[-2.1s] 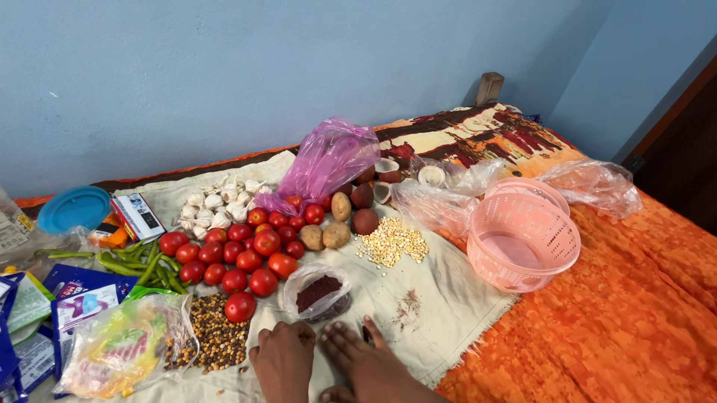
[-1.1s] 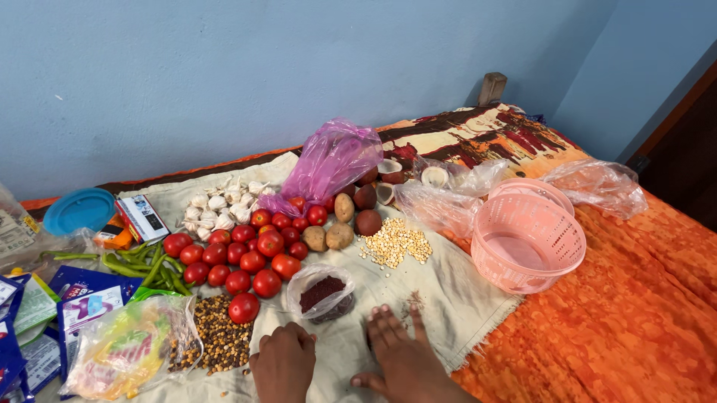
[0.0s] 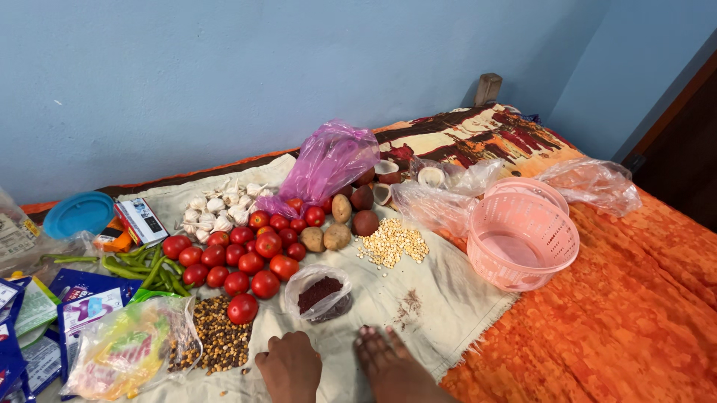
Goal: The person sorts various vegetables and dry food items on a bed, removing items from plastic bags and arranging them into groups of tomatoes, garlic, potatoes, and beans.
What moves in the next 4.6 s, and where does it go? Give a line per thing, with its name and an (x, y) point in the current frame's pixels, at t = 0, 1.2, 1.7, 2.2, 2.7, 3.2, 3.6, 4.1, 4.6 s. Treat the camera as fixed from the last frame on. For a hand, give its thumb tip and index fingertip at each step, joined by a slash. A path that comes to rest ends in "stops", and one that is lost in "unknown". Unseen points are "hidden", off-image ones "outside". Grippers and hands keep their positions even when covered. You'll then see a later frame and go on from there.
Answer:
left hand: (312, 351)/(303, 351) (350, 369)/(345, 367) (338, 333)/(335, 332) (357, 346)/(345, 318) (350, 341)/(346, 321) (351, 342)/(347, 321) (350, 338)/(346, 323) stops
right hand: (363, 374)/(353, 336) (401, 358)/(391, 364) (397, 332)/(384, 330) (378, 342)/(359, 325) (370, 350)/(357, 331) (370, 356)/(365, 352) (374, 336)/(365, 329) (325, 278)/(321, 274) (308, 290)/(307, 286)

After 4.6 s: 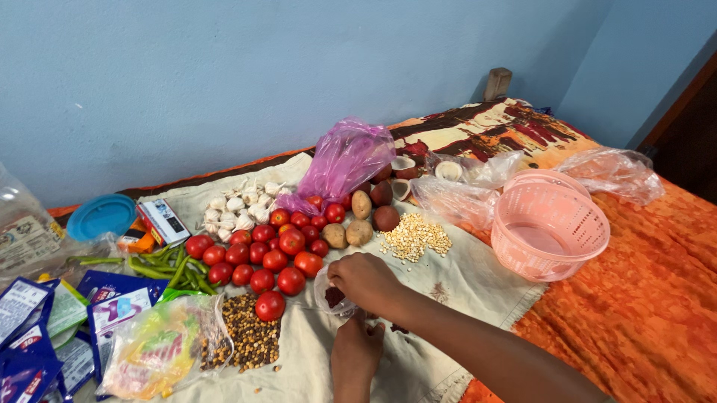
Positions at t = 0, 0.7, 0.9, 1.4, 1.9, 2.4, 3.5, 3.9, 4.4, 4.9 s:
left hand: (381, 326)/(372, 315) (385, 335)/(374, 339) (387, 337)/(373, 340) (384, 340)/(370, 342) (382, 340)/(370, 341) (384, 333)/(373, 336) (397, 332)/(385, 336) (392, 330)/(386, 336) (393, 360)/(388, 351) (395, 358)/(383, 363)
right hand: (338, 281)/(337, 277) (416, 340)/(396, 330) (408, 338)/(387, 321) (408, 350)/(402, 347) (405, 331)/(401, 327) (357, 275)/(354, 273) (410, 330)/(393, 318) (408, 336)/(390, 323) (400, 340)/(400, 337) (409, 312)/(404, 304)

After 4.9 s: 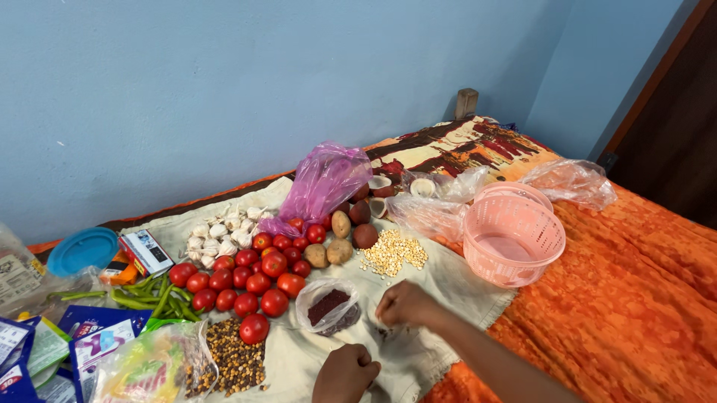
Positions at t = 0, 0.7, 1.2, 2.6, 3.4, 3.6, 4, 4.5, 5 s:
left hand: (376, 369)/(365, 374) (382, 365)/(365, 372) (371, 346)/(361, 350) (372, 352)/(361, 353) (361, 356)/(360, 355) (368, 354)/(360, 355) (369, 353)/(360, 358) (367, 356)/(361, 355) (371, 374)/(351, 381)
right hand: (389, 323)/(384, 316) (334, 295)/(346, 295) (388, 349)/(375, 338) (350, 285)/(357, 282) (376, 344)/(373, 338) (375, 325)/(373, 322) (338, 294)/(333, 288) (379, 341)/(373, 338) (364, 304)/(364, 278)

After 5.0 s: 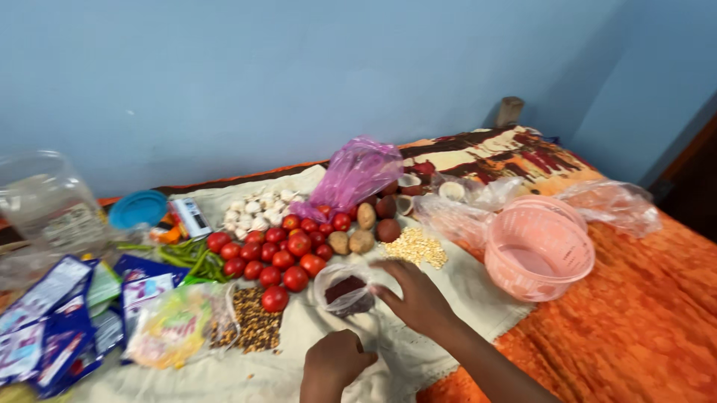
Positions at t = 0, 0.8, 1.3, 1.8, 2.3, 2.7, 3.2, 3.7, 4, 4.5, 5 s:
small clear plastic bag of dark red seeds: (346, 290) (346, 290) (340, 288) (342, 305) (340, 328) (347, 362) (346, 374) (335, 368) (337, 354) (338, 349) (334, 347)
left hand: (374, 358)/(355, 363) outside (316, 275)/(310, 266) (309, 293)/(312, 286) (319, 364)/(317, 348) (340, 361)/(316, 311) (329, 370)/(335, 378) (314, 318)/(332, 359) (335, 346)/(336, 340) (327, 346)/(320, 327) (324, 337)/(313, 320)
right hand: (372, 290)/(374, 267) (416, 347)/(423, 346) (351, 274)/(350, 264) (373, 263)/(360, 257) (363, 329)/(362, 320) (356, 336)/(347, 301) (364, 347)/(356, 343) (353, 351)/(344, 352) (329, 333)/(325, 332) (328, 334)/(328, 327) (331, 325)/(330, 321)

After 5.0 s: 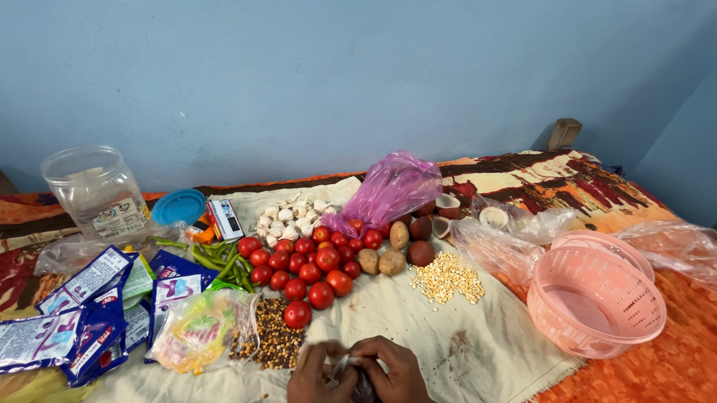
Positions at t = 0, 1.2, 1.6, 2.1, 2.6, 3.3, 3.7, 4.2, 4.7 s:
small clear plastic bag of dark red seeds: (357, 382) (351, 374) (350, 375) (349, 372) (344, 392) (339, 365) (336, 357) (358, 401) (362, 383)
left hand: (349, 369)/(340, 348) (339, 365)/(340, 350) (345, 373)/(347, 372) (322, 364)/(322, 348) (340, 357)/(356, 367) (332, 357)/(343, 362) (329, 357)/(344, 360) (350, 401)/outside (354, 378)/(355, 368)
right hand: (358, 360)/(357, 355) (345, 380)/(350, 353) (355, 369)/(350, 359) (373, 355)/(363, 349) (358, 383)/(346, 375) (365, 393)/(360, 389) (356, 387)/(342, 382) (362, 397)/(352, 392) (369, 369)/(361, 363)

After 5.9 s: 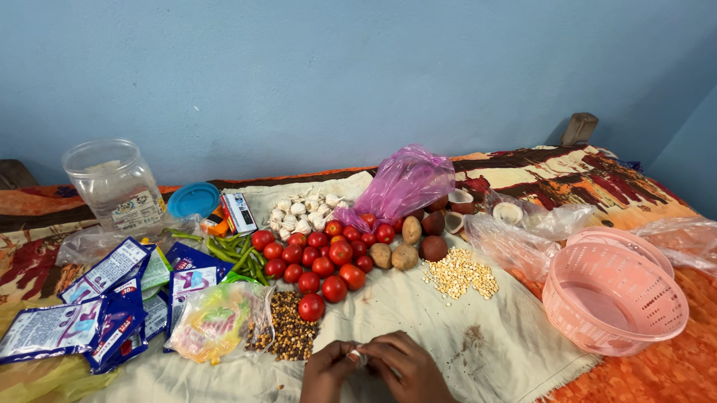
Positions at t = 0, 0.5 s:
small clear plastic bag of dark red seeds: (360, 371) (366, 351)

